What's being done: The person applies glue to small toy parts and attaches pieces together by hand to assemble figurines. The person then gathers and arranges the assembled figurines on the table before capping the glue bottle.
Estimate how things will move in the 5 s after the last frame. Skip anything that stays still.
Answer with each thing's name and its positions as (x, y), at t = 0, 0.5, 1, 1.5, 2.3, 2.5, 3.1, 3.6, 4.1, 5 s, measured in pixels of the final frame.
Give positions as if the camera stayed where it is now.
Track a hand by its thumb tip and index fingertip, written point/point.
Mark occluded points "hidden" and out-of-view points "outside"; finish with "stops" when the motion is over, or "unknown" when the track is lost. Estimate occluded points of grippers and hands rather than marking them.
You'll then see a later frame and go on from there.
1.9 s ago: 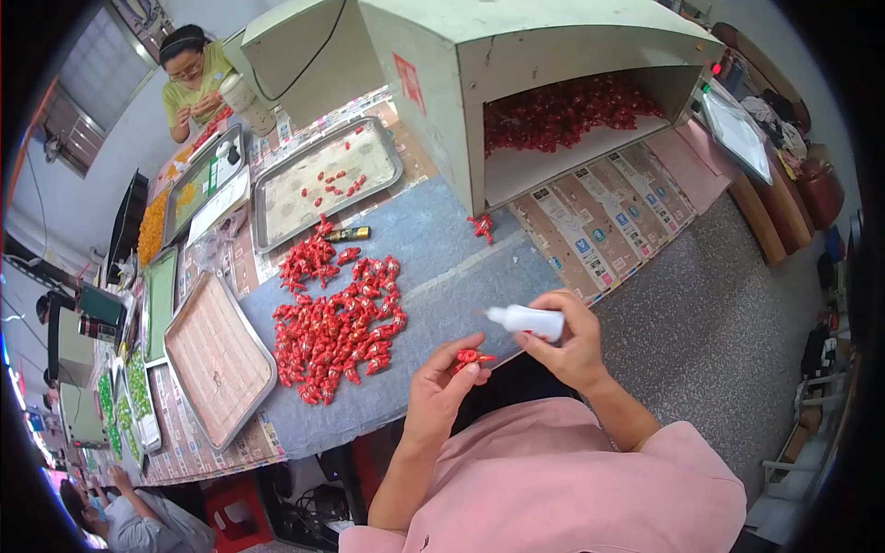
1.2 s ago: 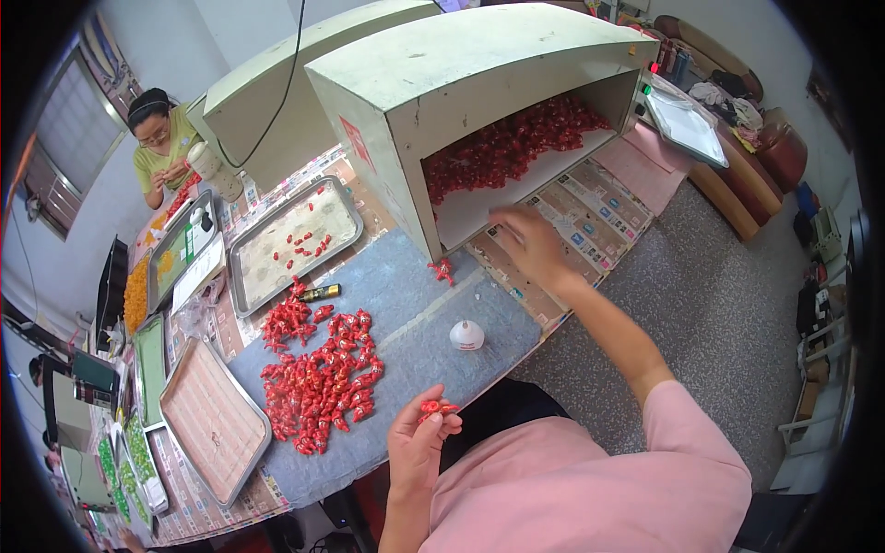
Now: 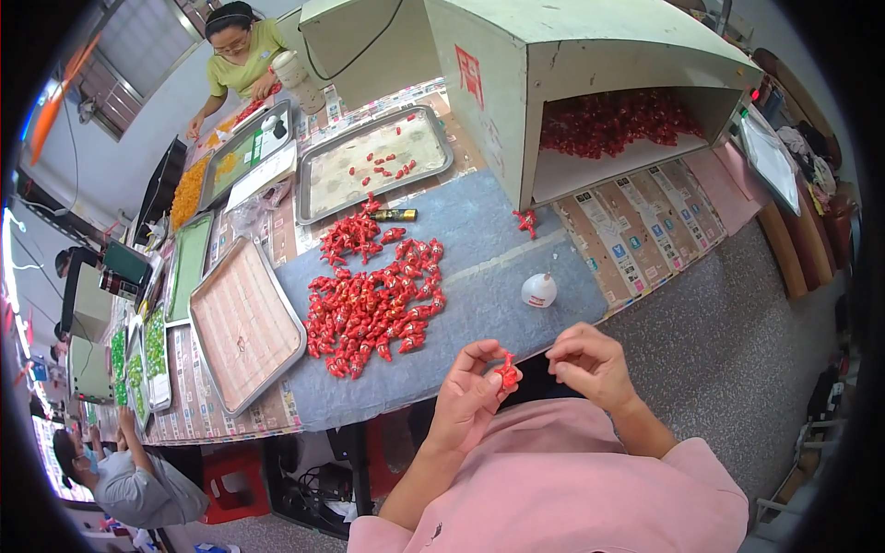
small red toy part: hidden (525, 376) (526, 382) (528, 383) (523, 388) (520, 384) (517, 381) (522, 378) (564, 316) (568, 265)
left hand: (497, 379)/(496, 341) (492, 386)/(486, 346) (500, 389)/(494, 349) (508, 390)/(500, 358) (504, 396)/(499, 360) (499, 390)/(492, 356) (502, 392)/(491, 360) (507, 387)/(502, 358) (496, 386)/(491, 361) (498, 388)/(491, 365)
right hand: (558, 368)/(554, 360) (531, 387)/(528, 370) (530, 387)/(526, 376) (534, 385)/(530, 380) (530, 392)/(526, 381) (524, 391)/(522, 376) (523, 386)/(523, 373) (529, 383)/(527, 372) (570, 322)/(570, 315) (533, 159)/(527, 153)

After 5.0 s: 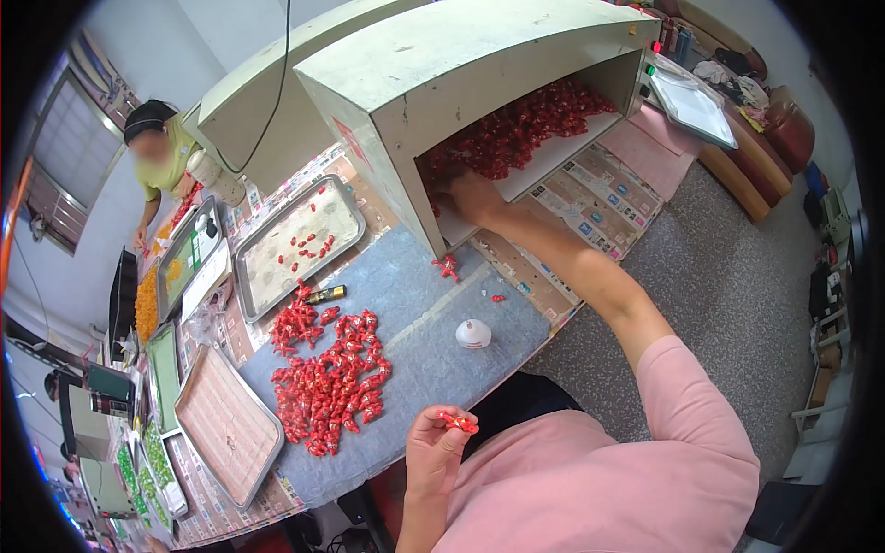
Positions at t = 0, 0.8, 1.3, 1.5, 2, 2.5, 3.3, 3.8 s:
small red toy part: hidden (510, 241) (486, 413) (483, 414) (486, 421) (490, 423) (478, 423) hidden
left hand: (459, 434)/(448, 414) (457, 429)/(446, 409) (471, 430)/(462, 409) (472, 430)/(463, 411) (477, 430)/(467, 413) (483, 434)/(468, 420) (462, 430)/(453, 410) (342, 353)/(321, 333)
right hand: (443, 197)/(436, 193) (517, 250)/(507, 240) (496, 416)/(488, 407) (497, 420)/(488, 410) (500, 425)/(489, 416) (502, 425)/(501, 415) (489, 426)/(485, 415) (500, 415)/(496, 407)

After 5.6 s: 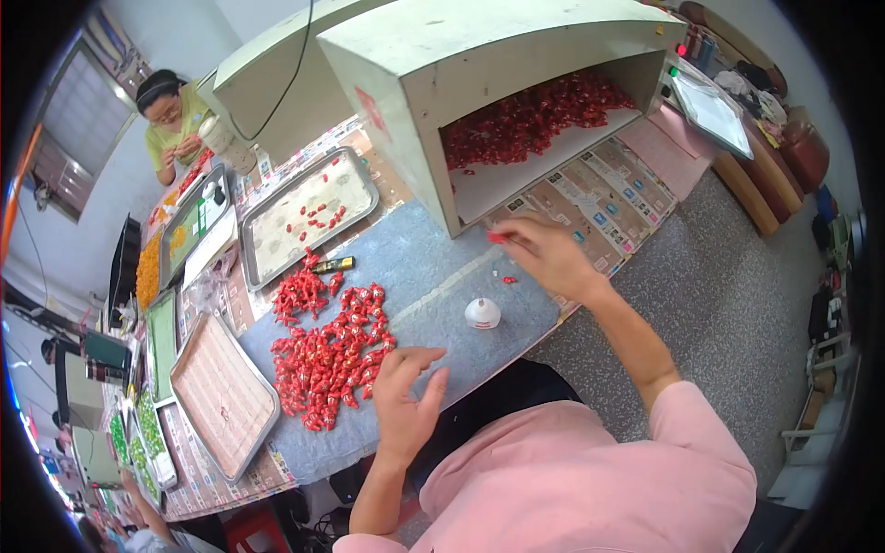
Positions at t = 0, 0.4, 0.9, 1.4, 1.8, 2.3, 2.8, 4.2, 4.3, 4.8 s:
white glue bottle: (483, 314) (483, 314) (483, 314) (469, 300) (474, 325) (509, 368) (497, 378) (496, 382) (496, 381) (493, 321)
red toy figurine: (496, 238) (498, 379) (442, 392) (430, 392) (433, 387) (427, 384) (435, 383) stops
left hand: (446, 373)/(441, 353) (497, 396)/(508, 375) (458, 400)/(449, 377) (422, 398)/(432, 373) (430, 394)/(435, 371) (432, 389)/(433, 371) (438, 388)/(437, 371) (441, 390)/(440, 372) (442, 390)/(441, 372) (428, 392)/(436, 372)
right hand: (512, 252)/(500, 240) (513, 376)/(514, 357) (503, 340)/(507, 314) (474, 319)/(477, 278) (470, 347)/(469, 310) (495, 391)/(509, 349) (486, 400)/(497, 363) (487, 401)/(495, 370) (485, 400)/(494, 368) (485, 336)/(496, 309)

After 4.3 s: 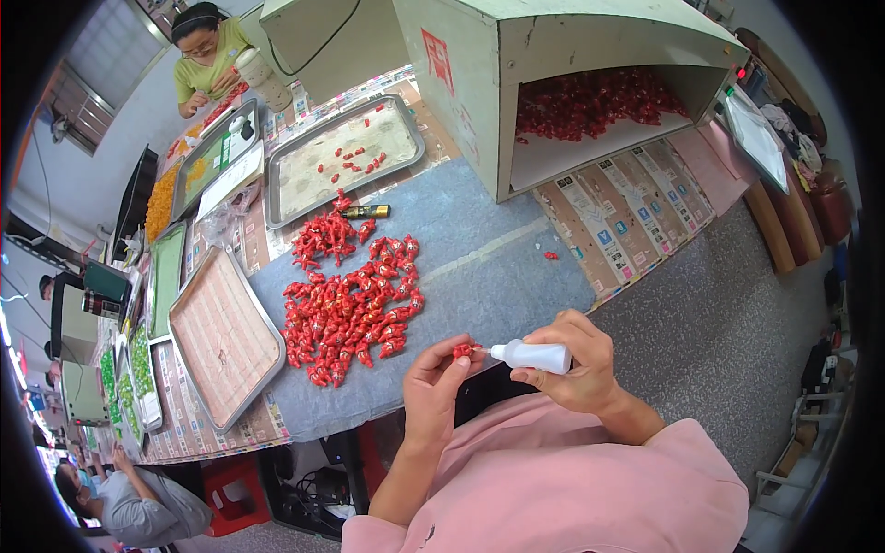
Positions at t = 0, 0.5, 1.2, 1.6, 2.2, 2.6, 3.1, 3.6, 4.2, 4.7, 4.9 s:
white glue bottle: (534, 357) (534, 295) (498, 276) stops
red toy figurine: (465, 351) (462, 355) (459, 354) (467, 366) (478, 371) (480, 373) (485, 378) (485, 388) (486, 417) (487, 432) (461, 414)
small red toy part: (550, 256) (550, 256) (552, 256) (548, 267) (493, 371) (497, 373) (503, 380) (509, 393) (514, 431) (518, 450) (490, 430)
left hand: (464, 359)/(466, 340) (451, 360)/(461, 340) (441, 357)/(461, 338) (450, 363)/(460, 341) (474, 383)/(466, 345) (473, 386)/(465, 348) (482, 390)/(473, 358) (486, 403)/(473, 368) (492, 429)/(478, 400) (492, 443)/(479, 416) (473, 430)/(456, 396)
right hand: (514, 376)/(530, 343) (519, 309)/(536, 283) (561, 264)/(559, 246) (555, 277)/(554, 265) (510, 375)/(504, 370) (511, 381)/(505, 375) (515, 391)/(512, 389) (519, 401)/(516, 397) (519, 421)/(521, 412) (519, 431)/(520, 428) (498, 420)/(499, 412)

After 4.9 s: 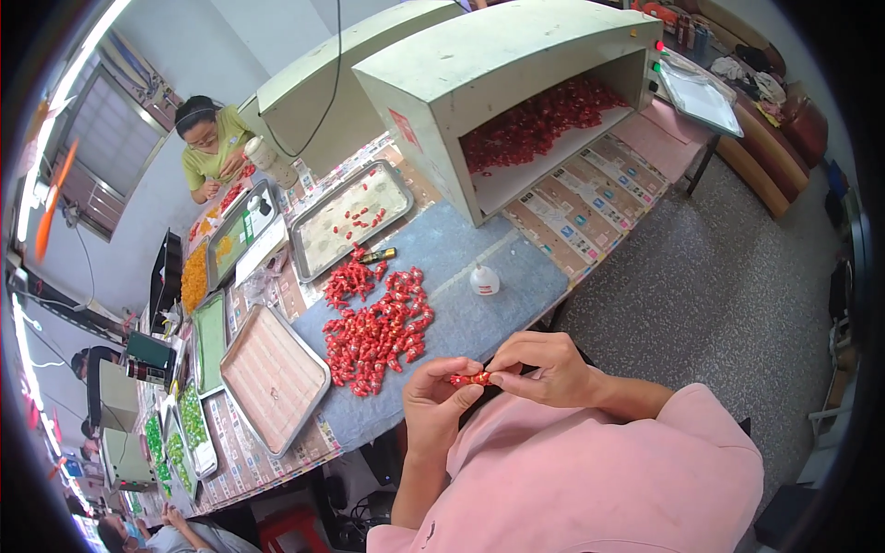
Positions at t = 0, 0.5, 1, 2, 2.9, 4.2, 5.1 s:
red toy figurine: (469, 379) (445, 352) (446, 319) (398, 299) hidden hidden hidden
bunch of red toy figurines: (350, 281) (350, 281) (350, 281) (350, 281) (408, 306) (423, 312) (428, 309)
left hand: (481, 392)/(462, 365) (440, 363)/(424, 334) (356, 319)/(351, 301) (337, 292)/(333, 270) (369, 261)/(373, 252) (371, 284)/(375, 265) (421, 309)/(413, 288)
right hand: (498, 379)/(497, 371) (451, 376)/(436, 339) (438, 334)/(435, 328) (391, 279)/(378, 281) (400, 281)/(390, 284) (418, 286)/(409, 289) (422, 280)/(408, 284)

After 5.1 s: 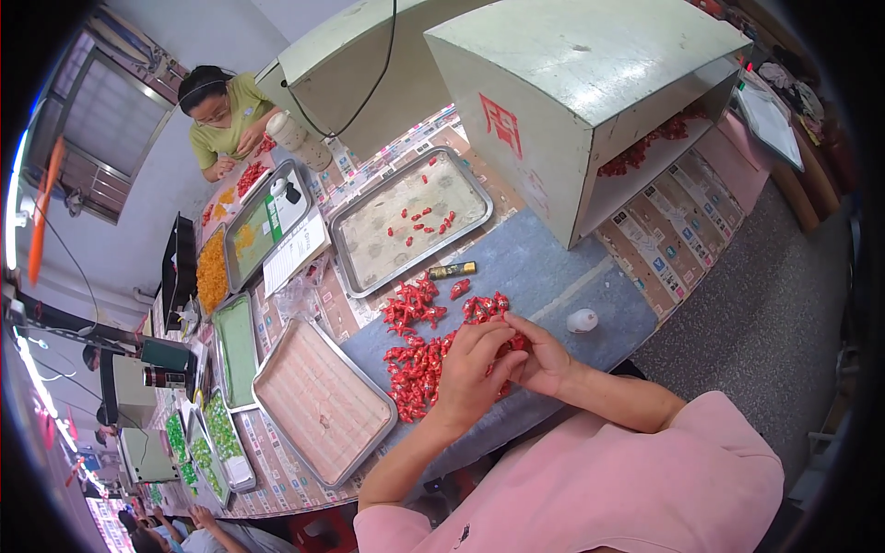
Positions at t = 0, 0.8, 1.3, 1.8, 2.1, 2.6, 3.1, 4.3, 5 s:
bunch of red toy figurines: (516, 344) (518, 353) (505, 357) (504, 374) (504, 374) (512, 359) (507, 358) (517, 367) (512, 368)
left hand: (516, 353)/(511, 332) (433, 317)/(433, 301) (471, 354)/(466, 337) (483, 366)/(479, 344) (420, 313)/(414, 292) (426, 302)/(427, 287) (487, 359)/(481, 339) (452, 367)/(464, 337) (453, 374)/(471, 348)
right hand: (513, 314)/(497, 318) (513, 328)/(504, 327) (506, 333)/(494, 326) (499, 351)/(484, 352) (505, 345)/(488, 350) (513, 333)/(496, 333) (512, 330)/(494, 328) (501, 369)/(493, 359) (503, 370)/(490, 360)

